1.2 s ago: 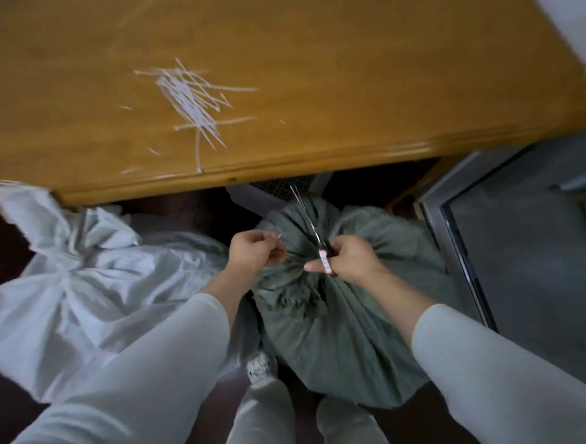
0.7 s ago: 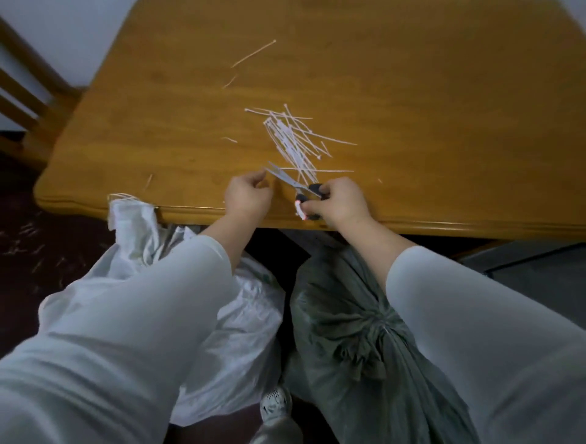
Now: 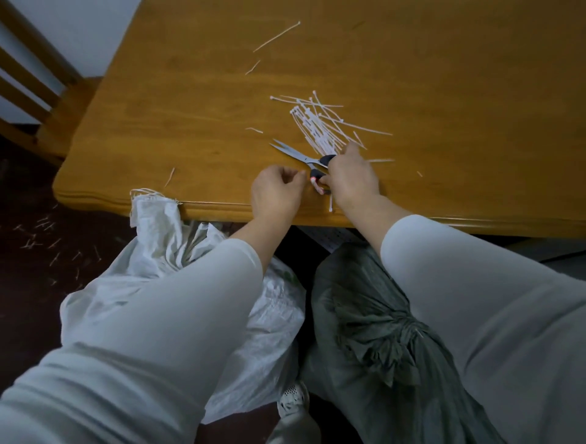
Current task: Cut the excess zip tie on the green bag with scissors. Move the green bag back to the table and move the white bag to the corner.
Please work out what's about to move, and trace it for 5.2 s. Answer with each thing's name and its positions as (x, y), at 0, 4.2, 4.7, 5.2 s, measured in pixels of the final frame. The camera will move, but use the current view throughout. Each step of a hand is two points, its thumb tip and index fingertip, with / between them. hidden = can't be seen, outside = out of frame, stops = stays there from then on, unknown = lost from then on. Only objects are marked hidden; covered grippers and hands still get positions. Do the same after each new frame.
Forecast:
olive green woven sack: (385, 352) outside hidden outside

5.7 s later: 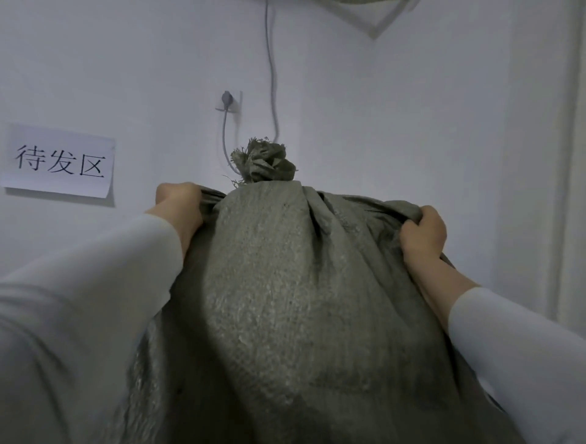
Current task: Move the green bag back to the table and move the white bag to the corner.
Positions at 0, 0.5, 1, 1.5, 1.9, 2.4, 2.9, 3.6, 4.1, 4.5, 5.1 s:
olive green woven sack: (298, 320) (292, 329) (268, 367) (262, 393) (272, 388) (274, 399) (280, 392) (285, 393) (296, 357) (258, 406) (258, 406)
left hand: (187, 229)/(180, 230) (209, 229)/(208, 233) (223, 256)/(219, 269) (243, 323)/(190, 303) (250, 316)/(207, 298) (216, 305)/(165, 305) (237, 304)/(204, 315) (223, 315)/(187, 310) outside unknown
right hand: (415, 222)/(412, 217) (369, 250)/(367, 247) (332, 275)/(333, 278) (329, 299)/(343, 296) (345, 326)/(361, 316) (333, 333)/(369, 338) (358, 337)/(397, 356) (325, 336)/(340, 321) outside unknown

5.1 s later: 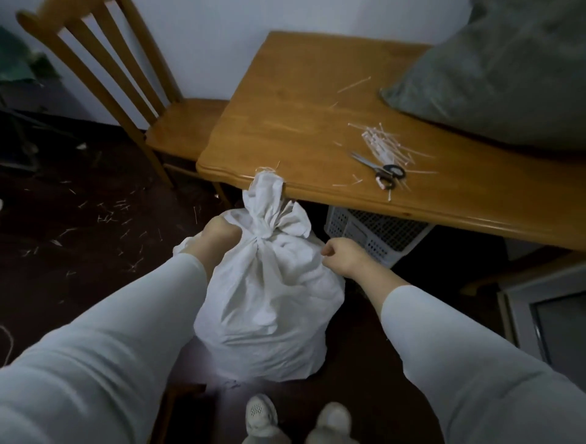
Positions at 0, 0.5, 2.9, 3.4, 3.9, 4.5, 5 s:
white woven sack: (267, 293) (268, 292) (268, 153) outside outside outside outside
left hand: (234, 230)/(231, 232) (208, 245)/(187, 237) unknown
right hand: (325, 258)/(322, 257) (303, 280)/(319, 266) unknown

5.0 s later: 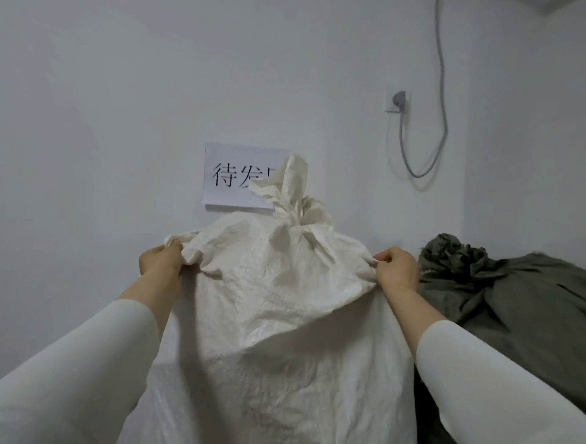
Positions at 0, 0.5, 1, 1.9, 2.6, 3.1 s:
white woven sack: (279, 334) (269, 373) (240, 362) (280, 365) (295, 373) (298, 380)
left hand: (182, 244)/(184, 246) (175, 274)/(147, 285) (176, 297)/(149, 302) (208, 326)/(188, 364) (262, 354)/(206, 335) (297, 411)/(236, 372)
right hand: (388, 266)/(376, 259) (374, 306)/(399, 317) (349, 329)/(347, 326) (375, 345)/(382, 365) (371, 313)/(393, 310) (335, 361)/(341, 340)

